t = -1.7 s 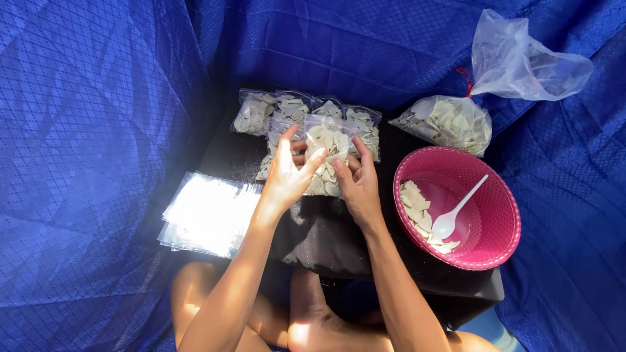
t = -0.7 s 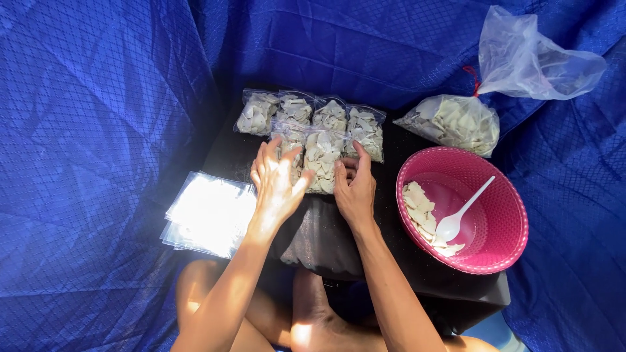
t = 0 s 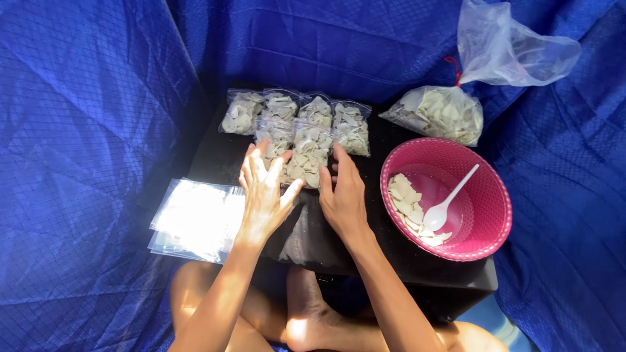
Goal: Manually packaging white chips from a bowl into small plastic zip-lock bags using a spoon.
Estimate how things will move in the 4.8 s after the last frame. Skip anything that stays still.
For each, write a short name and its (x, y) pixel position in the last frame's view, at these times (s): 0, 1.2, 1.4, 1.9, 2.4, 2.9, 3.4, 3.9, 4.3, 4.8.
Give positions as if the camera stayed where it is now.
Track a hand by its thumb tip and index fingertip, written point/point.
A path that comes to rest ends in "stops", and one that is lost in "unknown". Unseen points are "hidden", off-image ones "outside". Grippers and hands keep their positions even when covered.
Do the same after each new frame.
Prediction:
pink plastic bowl: (445, 198) (431, 192) (434, 189) (432, 190) (433, 190) (432, 190) (432, 190) (434, 187) (429, 186) (430, 176)
white plastic spoon: (447, 202) (467, 199) (434, 232) (437, 203) (439, 193) (415, 205) (423, 193) (411, 211) (441, 195) (441, 207)
left hand: (307, 183)/(293, 154) (383, 202)/(385, 172) (383, 201)/(382, 169) (382, 201)/(381, 169) (384, 202)/(382, 171) (383, 202)/(382, 169) (382, 200)/(381, 169) (383, 197)/(382, 168) (379, 197)/(379, 169) (374, 186)/(355, 153)
right hand: (321, 167)/(336, 144) (487, 190)/(486, 205) (444, 222)/(445, 236) (444, 211)/(437, 211) (470, 210)/(460, 210) (426, 209)/(415, 215) (449, 204)/(436, 203) (426, 219)/(422, 230) (459, 206)/(455, 209) (461, 225)/(460, 204)

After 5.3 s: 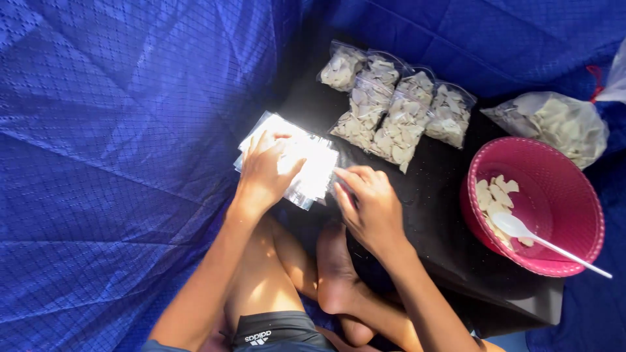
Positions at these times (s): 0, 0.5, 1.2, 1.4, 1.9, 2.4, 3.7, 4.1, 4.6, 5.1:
stack of empty zip-lock bags: (293, 161) (292, 160) (273, 164) (275, 170) (280, 179) (297, 186) (306, 186) (315, 186) (316, 198) (338, 212)
single empty zip-lock bag: hidden (277, 116) (265, 222) (268, 218) (251, 235) (246, 241) (257, 250) (260, 252) (261, 259) (288, 266)
left hand: (307, 158)/(295, 151) (260, 135)/(266, 129) (248, 177)/(263, 185) (242, 175)/(261, 189) (256, 171)/(264, 172) (274, 167)/(279, 171) (285, 178)/(290, 188) (288, 182)/(292, 191) (279, 183)/(294, 192) (306, 190)/(323, 199)
right hand: (337, 188)/(332, 174) (316, 180)/(323, 171) (300, 170)/(301, 133) (295, 173)/(296, 149) (296, 168)/(289, 151) (319, 162)/(315, 161) (334, 174)/(345, 159) (340, 171)/(346, 162) (349, 185)/(352, 181) (374, 194)/(373, 195)

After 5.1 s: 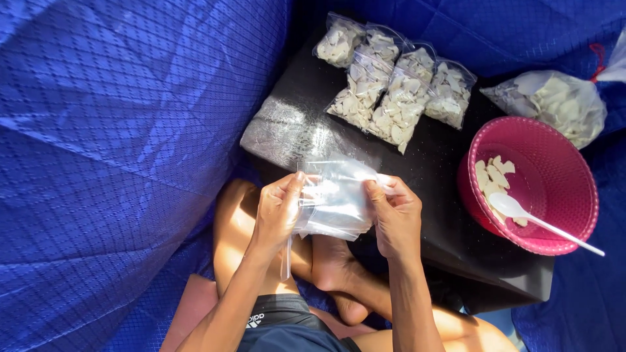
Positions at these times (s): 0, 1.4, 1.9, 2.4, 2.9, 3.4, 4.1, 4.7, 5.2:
stack of empty zip-lock bags: (335, 198) (356, 204) (344, 205) (297, 84) (301, 62) (302, 74) (296, 83) (282, 94) (283, 94)
single empty zip-lock bag: (285, 252) (299, 261) (271, 219) (244, 132) (245, 123) (238, 125) (227, 128) (215, 137) (223, 138)
left hand: (303, 175)/(320, 184) (351, 194)/(360, 202) (311, 160)/(321, 166) (259, 75)/(259, 84) (283, 85)/(274, 100) (278, 74)/(266, 61) (273, 86)/(275, 82) (261, 110)/(257, 80) (263, 100)/(260, 98)
right hand: (371, 181)/(370, 181) (371, 194)/(378, 173) (352, 213)/(345, 200) (326, 86)/(338, 61) (320, 41)/outside (332, 54)/(350, 35) (317, 58)/(309, 50) (308, 73)/(303, 53) (299, 91)/(301, 81)

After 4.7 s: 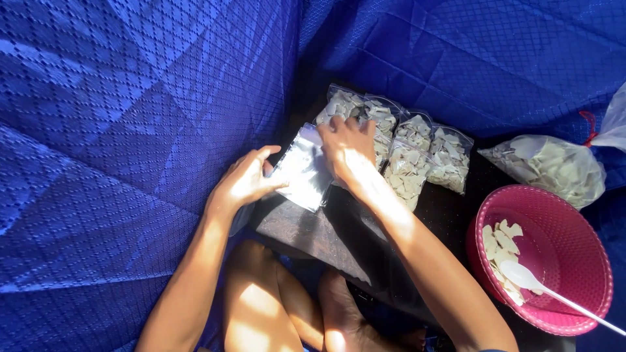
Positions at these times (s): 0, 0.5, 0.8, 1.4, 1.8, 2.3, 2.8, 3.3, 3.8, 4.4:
stack of empty zip-lock bags: (303, 169) (303, 167) (304, 166) (289, 153) (292, 146) (283, 154) (295, 143) (301, 144) (306, 154) (307, 151)
single empty zip-lock bag: (241, 217) (247, 214) (257, 213) (241, 183) (241, 178) (242, 182) (237, 186) (250, 189) (253, 187) (254, 181)
left hand: (284, 188)/(277, 155) (285, 175)/(280, 170) (293, 177)/(288, 173) (274, 145)/(268, 138) (273, 133)/(273, 121) (263, 143)/(268, 140) (270, 139)/(277, 118) (284, 142)/(286, 130) (280, 149)/(279, 155) (290, 139)/(275, 138)
right hand: (327, 148)/(321, 130) (319, 164)/(320, 153) (319, 163)/(317, 150) (316, 184)/(302, 147) (296, 162)/(291, 152) (282, 175)/(293, 147) (318, 131)/(320, 133) (326, 148)/(320, 132) (332, 153)/(331, 133) (323, 172)/(334, 167)

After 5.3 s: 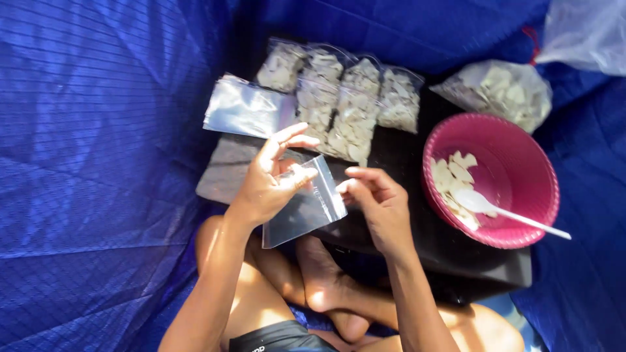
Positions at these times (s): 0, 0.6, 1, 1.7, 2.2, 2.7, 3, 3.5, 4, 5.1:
single empty zip-lock bag: (303, 203) (344, 206) (341, 186) (350, 188) (347, 187) (355, 192) (355, 187) (359, 196) (366, 197) (363, 190)
left hand: (313, 175)/(302, 123) (346, 199)/(349, 164) (360, 192)/(353, 177) (364, 204)/(366, 201) (368, 210)/(363, 206) (377, 211)/(360, 226) (373, 199)/(361, 223) (368, 205)/(357, 227) (378, 210)/(365, 226) (380, 198)/(368, 220)
right hand: (351, 184)/(349, 170) (376, 206)/(378, 183) (368, 208)/(380, 183) (376, 201)/(375, 184) (376, 203)/(367, 195) (371, 205)/(370, 217) (374, 200)/(368, 210) (372, 202)/(371, 215) (378, 200)/(374, 222) (385, 196)/(383, 220)

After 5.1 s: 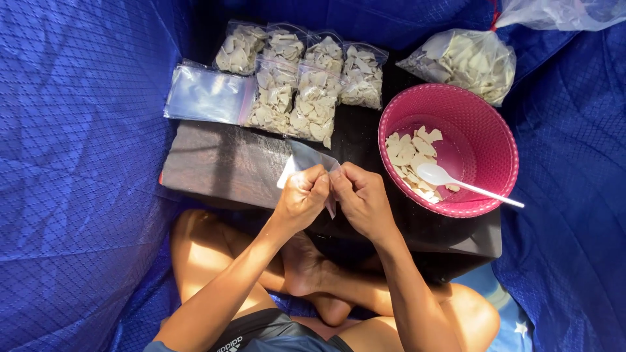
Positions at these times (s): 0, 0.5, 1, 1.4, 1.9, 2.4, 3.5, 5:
single empty zip-lock bag: (313, 166) (316, 169) (314, 160) (322, 157) (320, 166) (322, 175) (356, 195) (379, 208)
left hand: (330, 173)/(320, 197) (330, 184)/(312, 203) (329, 179)/(316, 197) (328, 167)/(318, 185) (304, 188)/(283, 193) (328, 188)/(310, 193) (321, 177)/(316, 145) (383, 231)/(393, 173)
right hand: (334, 171)/(335, 196) (333, 185)/(343, 206) (340, 177)/(345, 191) (334, 169)/(352, 172) (350, 175)/(353, 172) (320, 178)/(313, 169) (378, 222)/(374, 191) (412, 242)/(391, 227)

